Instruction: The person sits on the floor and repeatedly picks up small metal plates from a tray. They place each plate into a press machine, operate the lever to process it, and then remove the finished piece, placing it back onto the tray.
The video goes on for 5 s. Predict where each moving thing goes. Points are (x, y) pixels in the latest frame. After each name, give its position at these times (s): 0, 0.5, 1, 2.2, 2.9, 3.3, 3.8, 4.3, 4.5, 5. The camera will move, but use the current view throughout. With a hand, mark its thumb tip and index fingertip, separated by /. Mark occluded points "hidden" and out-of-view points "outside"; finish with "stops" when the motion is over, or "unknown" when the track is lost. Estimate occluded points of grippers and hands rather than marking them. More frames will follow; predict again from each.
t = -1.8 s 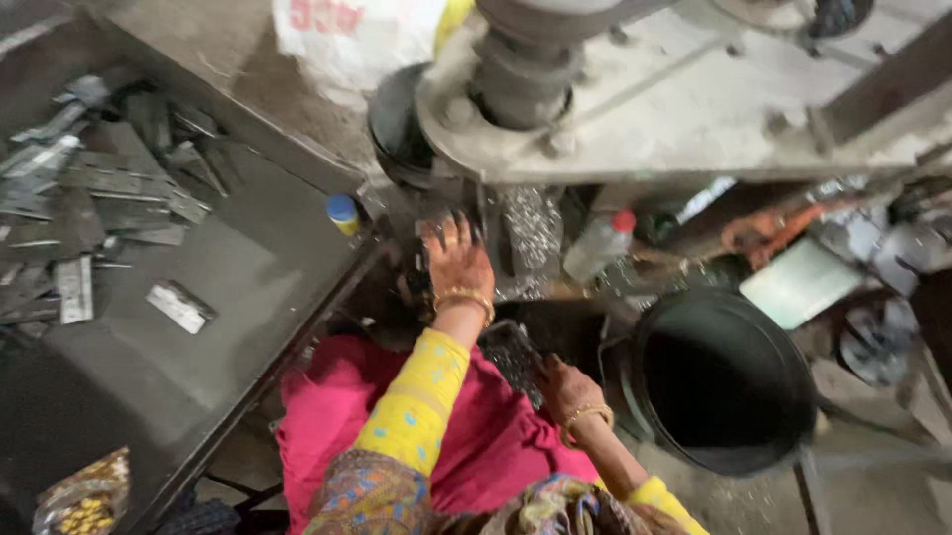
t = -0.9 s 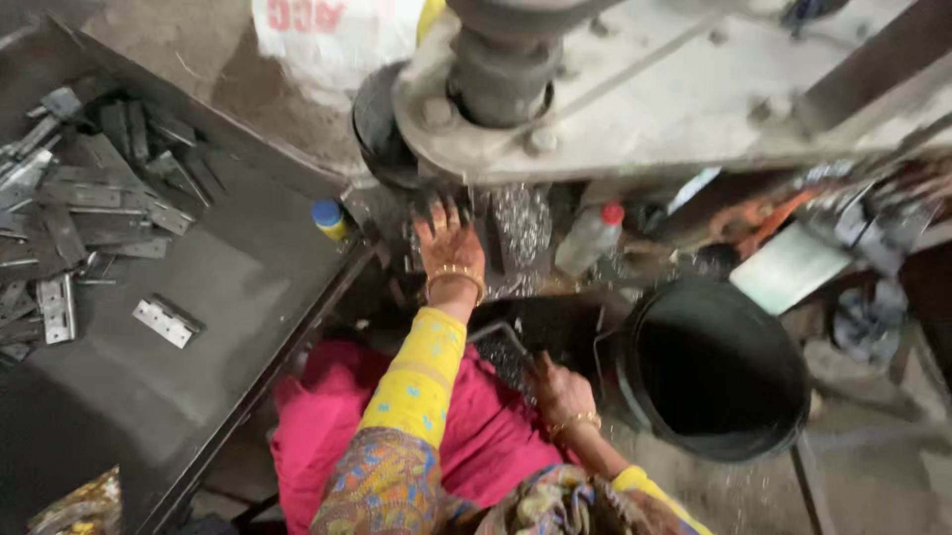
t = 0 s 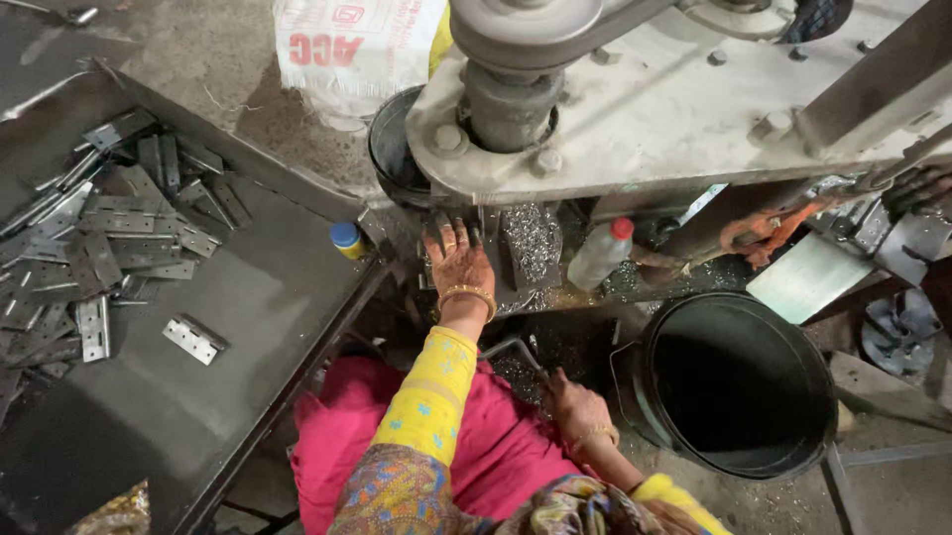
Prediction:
press lever handle: (535, 366) (534, 359) (540, 360) (531, 341) (540, 364) (538, 373) (538, 374) (538, 369) (537, 363) (538, 360)
steel hinge plate: (464, 221) (464, 229) (461, 235) (477, 253) (472, 248) (471, 255) (474, 248) (473, 242) (472, 234) (479, 244)
left hand: (477, 251)/(471, 233) (476, 255)/(470, 234) (473, 272)/(471, 253) (503, 301)/(488, 293) (487, 282)/(479, 263) (485, 290)/(479, 275) (484, 278)/(477, 267) (481, 278)/(476, 270) (482, 273)/(477, 268) (485, 284)/(481, 267)
right hand: (543, 389)/(554, 375) (538, 387)/(552, 377) (549, 401)/(560, 365) (546, 371)/(559, 335) (547, 391)/(562, 381) (544, 398)/(559, 388) (548, 403)/(558, 397) (542, 391)/(559, 390) (545, 385)/(563, 386) (548, 388)/(568, 387)

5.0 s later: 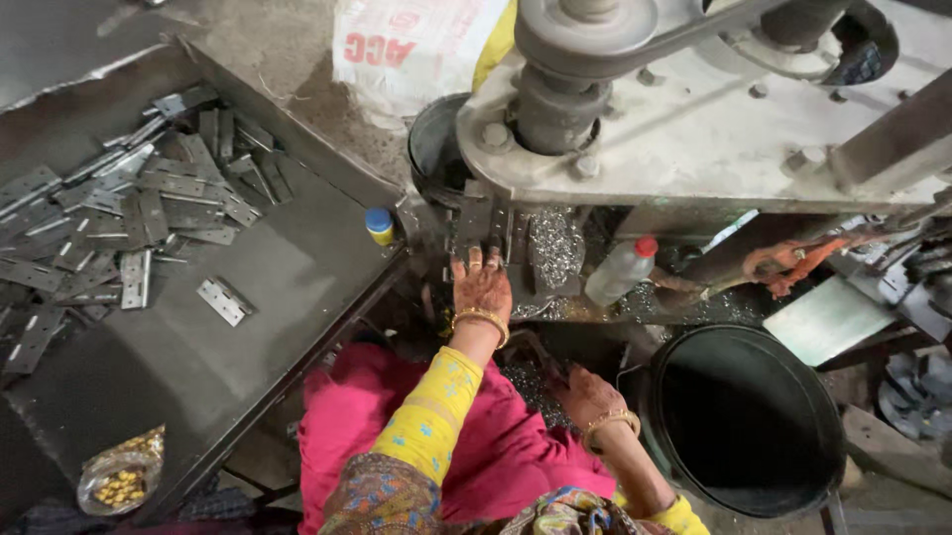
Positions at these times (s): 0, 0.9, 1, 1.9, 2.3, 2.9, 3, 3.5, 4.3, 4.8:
press lever handle: (544, 358) (547, 368) (546, 368) (543, 372) (551, 360) (527, 331) (523, 320) (549, 337) (553, 327) (535, 326)
steel hinge plate: (497, 238) (492, 234) (497, 235) (491, 221) (497, 214) hidden hidden hidden hidden hidden
steel hinge plate: (225, 300) (225, 300) (225, 300) (225, 300) (225, 300) (225, 300) (225, 300) (225, 300) (262, 329) (251, 325)
steel hinge plate: (236, 210) (236, 210) (236, 210) (236, 210) (236, 210) (236, 210) (236, 210) (200, 210) (281, 318) (281, 318)
steel hinge plate: (272, 178) (272, 178) (272, 178) (272, 178) (272, 178) (272, 178) (272, 178) (242, 196) (313, 295) (313, 295)
left hand: (500, 278)/(496, 261) (500, 272)/(496, 254) (499, 275)/(495, 256) (504, 257)/(501, 240) (508, 261)/(507, 240) (280, 282)/(257, 262) (274, 252)/(251, 233) (279, 227)/(259, 212) (248, 336)/(239, 301) (254, 328)/(252, 324)
right hand: (551, 386)/(571, 387) (550, 391)/(566, 392) (548, 387)/(565, 389) (551, 395)/(563, 389) (555, 390)/(576, 383) (539, 342)/(553, 314) (538, 332)/(551, 307) (556, 325)/(568, 305) (567, 338)/(588, 337) (528, 354)/(542, 331)

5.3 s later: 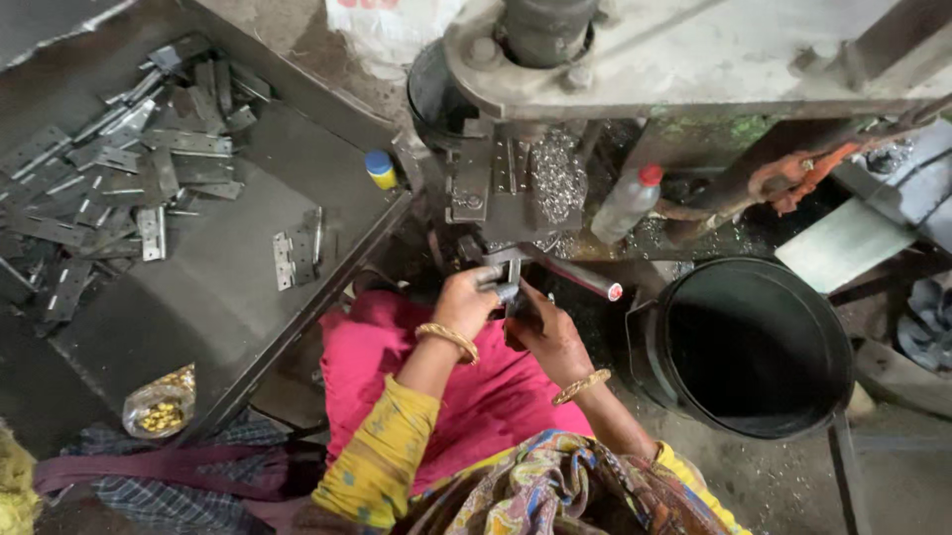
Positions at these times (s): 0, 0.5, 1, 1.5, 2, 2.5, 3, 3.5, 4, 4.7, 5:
press lever handle: (565, 272) (565, 264) (558, 311) (559, 311) (561, 318) (560, 323) (562, 292) (553, 292) (554, 299) (561, 325) (556, 314)
steel hinge plate: (503, 276) (515, 230) (506, 189) (507, 191) (508, 176) (505, 168) (533, 242) (526, 235) (511, 220) stops
left hand: (501, 292)/(504, 272) (503, 219)/(501, 199) (511, 222)/(511, 203) (510, 224)/(508, 216) (511, 210)/(510, 197) (512, 200)/(511, 179) (518, 262)/(522, 246) (523, 250)/(531, 224) (512, 241)/(507, 227) stops
right hand: (512, 327)/(515, 282) (561, 275)/(583, 253) (572, 339)/(586, 324) (571, 344)/(588, 339) (565, 342)/(582, 339) (566, 345)/(580, 338) (566, 312)/(588, 302) (563, 316)/(584, 301) (568, 332)/(587, 310) (570, 351)/(581, 340) (569, 344)/(584, 338)

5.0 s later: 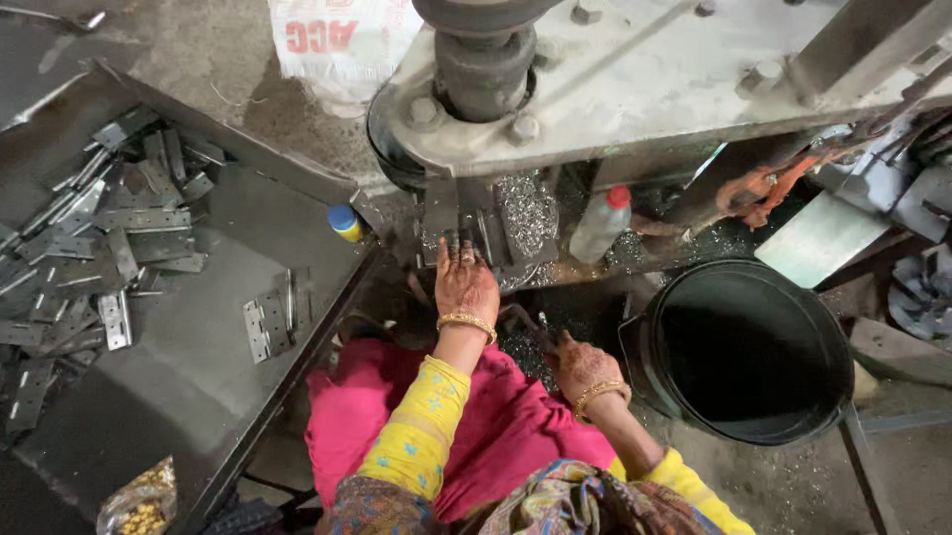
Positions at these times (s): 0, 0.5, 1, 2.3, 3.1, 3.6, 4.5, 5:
press lever handle: (535, 330) (531, 328) (531, 329) (537, 340) (535, 333) (542, 338) (529, 294) (539, 294)
steel hinge plate: (474, 238) (470, 240) (471, 237) (467, 220) (463, 208) hidden hidden hidden
left hand: (483, 262)/(476, 249) (477, 265)/(469, 252) (479, 264)/(470, 250) (482, 250)/(477, 231) (477, 232)/(470, 217) (448, 278)/(434, 242) (304, 319)/(263, 309) (302, 336)/(278, 315)
right hand: (552, 359)/(566, 350) (555, 355)/(562, 346) (553, 362)/(566, 348) (546, 364)/(558, 358) (546, 360)/(561, 351) (552, 369)/(569, 347) (544, 288)/(558, 273) (553, 284)/(572, 285)

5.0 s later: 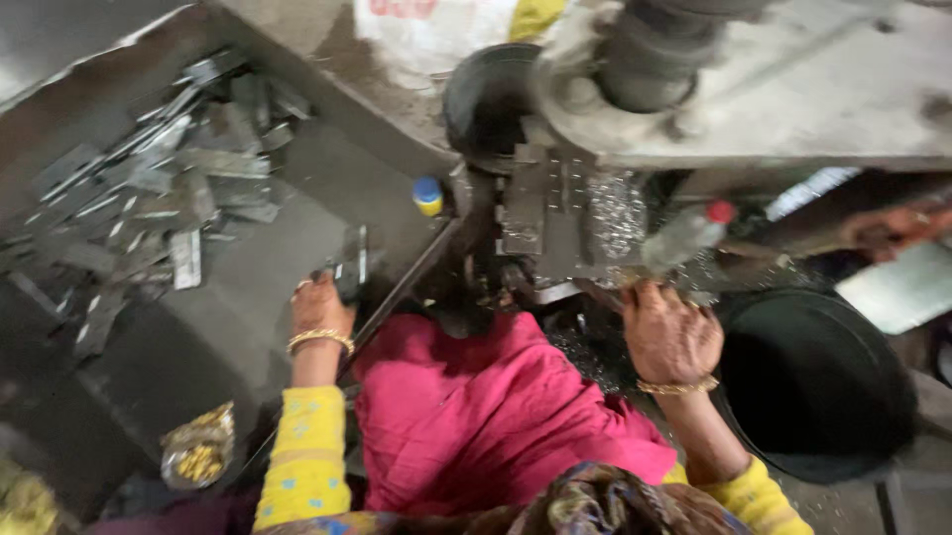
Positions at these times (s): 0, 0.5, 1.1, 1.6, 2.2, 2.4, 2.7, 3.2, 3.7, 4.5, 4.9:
press lever handle: (607, 299) (599, 299) (601, 316) (588, 350) (581, 348) (582, 345) (589, 351) (585, 346) (590, 345) stops
steel hinge plate: (336, 278) (317, 281) (555, 267) (543, 238) (540, 235) (543, 234) (544, 229) (545, 226) (547, 223) stops
left hand: (349, 304)/(329, 280) (307, 298)/(294, 280) (563, 282)/(545, 256) (542, 267)/(536, 248) (539, 269)/(532, 252) (542, 259)/(532, 240) (541, 253)/(535, 234) (541, 259)/(535, 242) (537, 260)/(532, 248) (543, 259)/(535, 251) (540, 250)/(534, 237)
right hand: (625, 291)/(644, 295) (613, 299)/(628, 298) (609, 329)/(626, 321) (609, 385)/(621, 357) (587, 393)/(599, 380) (596, 381)/(611, 370) (595, 375)/(611, 369) (595, 375)/(608, 368) (595, 374)/(612, 370) stops

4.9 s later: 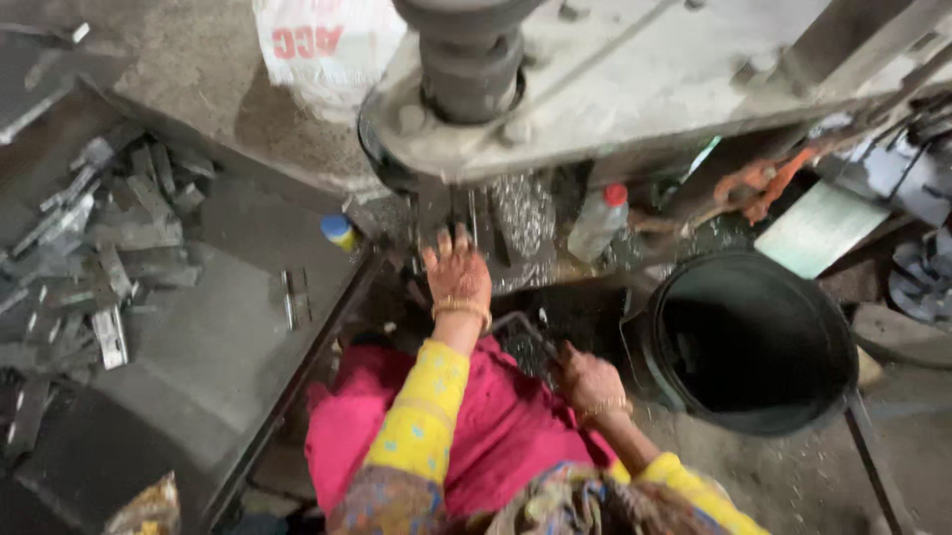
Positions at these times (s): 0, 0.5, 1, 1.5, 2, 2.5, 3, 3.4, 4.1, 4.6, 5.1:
press lever handle: (541, 339) (535, 336) (533, 334) (531, 330) (535, 333) (530, 333) (529, 330) (536, 340) (532, 338) (530, 322) (533, 318)
steel hinge plate: (463, 223) (458, 214) (460, 221) (462, 223) (462, 226) (460, 226) (458, 217) (462, 211) (459, 208) (488, 210) (477, 246)
left hand: (470, 255)/(465, 244) (471, 253)/(465, 239) (469, 255)/(463, 241) (471, 258)/(465, 247) (472, 263)/(468, 251) (467, 262)/(464, 246) (466, 252)/(464, 239) (468, 245)/(464, 232) (466, 243)/(462, 221) (502, 236)/(501, 222) (486, 272)/(478, 261)
right hand: (549, 366)/(565, 364) (546, 357)/(561, 354) (546, 361)/(562, 355) (544, 356)/(564, 349) (544, 361)/(562, 358) (538, 359)/(557, 358) (541, 359)/(560, 357) (541, 365)/(558, 365) (542, 365)/(559, 351) (537, 349)/(560, 330) (547, 353)/(565, 333)

